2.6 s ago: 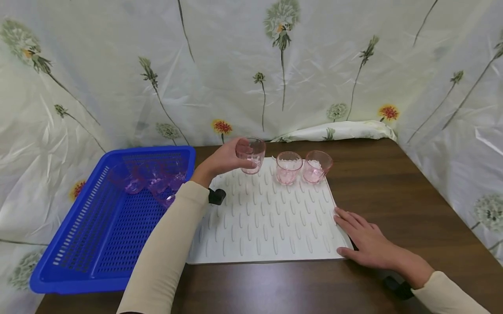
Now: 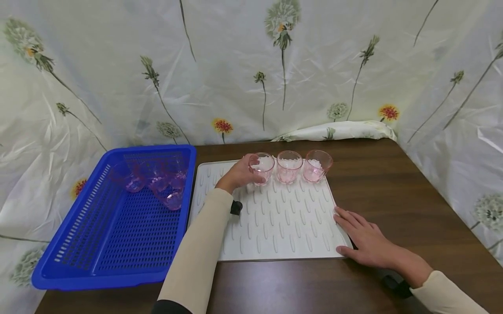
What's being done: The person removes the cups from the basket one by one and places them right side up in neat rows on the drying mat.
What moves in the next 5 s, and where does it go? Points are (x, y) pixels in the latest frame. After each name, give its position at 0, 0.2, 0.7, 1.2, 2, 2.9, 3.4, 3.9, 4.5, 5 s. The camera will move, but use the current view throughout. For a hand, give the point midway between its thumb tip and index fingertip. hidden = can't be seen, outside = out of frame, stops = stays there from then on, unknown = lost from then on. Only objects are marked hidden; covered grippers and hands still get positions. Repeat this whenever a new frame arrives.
left hand: (271, 168) (271, 168) (259, 157) (231, 156) (209, 177) (178, 184) (180, 184) (184, 190) (184, 188) (186, 195)

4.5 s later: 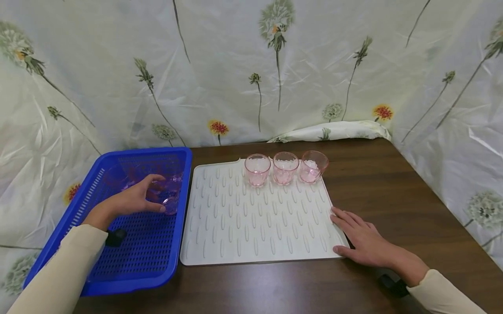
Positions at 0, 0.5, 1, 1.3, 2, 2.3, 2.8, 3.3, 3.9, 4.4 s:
clear pink cup: (166, 198) (165, 201) (165, 201) (165, 201) (160, 171) (163, 161) (180, 154) (190, 153) (216, 158) (230, 162)
left hand: (180, 191) (182, 197) (184, 197) (184, 197) (179, 169) (182, 158) (198, 150) (207, 149) (231, 156) (243, 160)

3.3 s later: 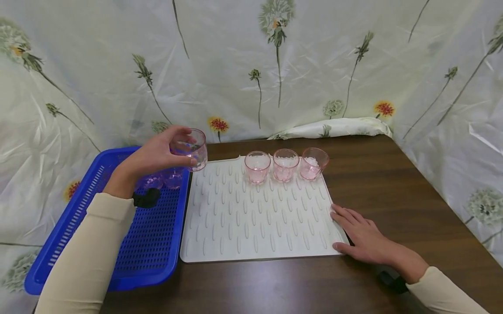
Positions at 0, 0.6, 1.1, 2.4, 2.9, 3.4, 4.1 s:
clear pink cup: (189, 150) (216, 155) (231, 159) (230, 168) stops
left hand: (207, 147) (231, 153) (243, 158) (241, 166) (240, 165) (232, 156) (181, 176)

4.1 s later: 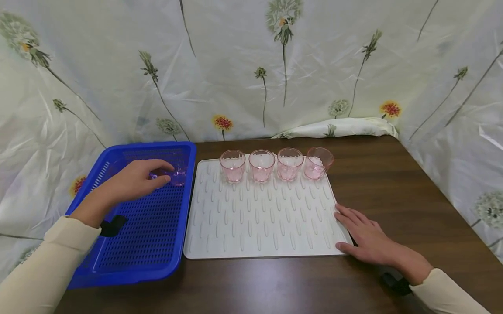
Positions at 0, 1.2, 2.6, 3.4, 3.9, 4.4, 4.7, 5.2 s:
clear pink cup: (129, 175) (129, 175) (129, 189) (134, 188) (135, 189) (135, 188) (135, 187) (118, 181)
left hand: (186, 174) (140, 162) (146, 179) (151, 180) (149, 181) (150, 180) (150, 180) (138, 175)

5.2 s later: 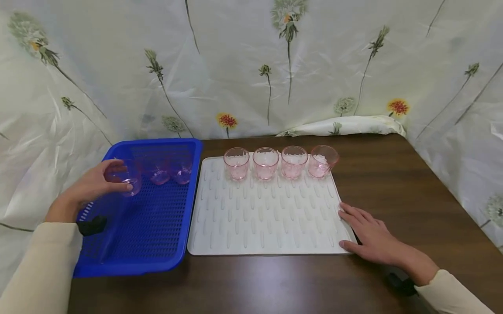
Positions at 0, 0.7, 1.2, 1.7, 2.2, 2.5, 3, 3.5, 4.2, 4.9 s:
clear pink cup: (124, 178) (116, 141) (162, 149) (210, 158) (289, 158) (306, 168) (310, 172) (322, 181) (323, 187) (325, 190)
left hand: (143, 172) (133, 138) (182, 148) (230, 159) (301, 158) (318, 166) (322, 170) (332, 177) (333, 183) (335, 186)

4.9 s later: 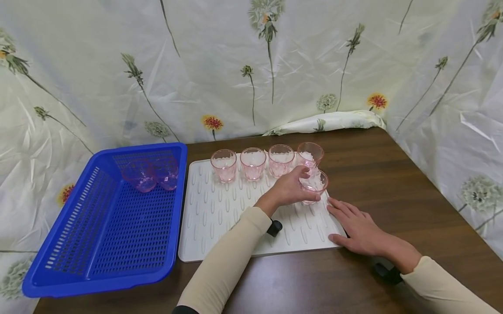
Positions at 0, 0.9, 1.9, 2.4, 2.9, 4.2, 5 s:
left hand: (322, 182) (322, 182) (276, 172) (206, 169) (164, 166) (156, 165) (154, 167)

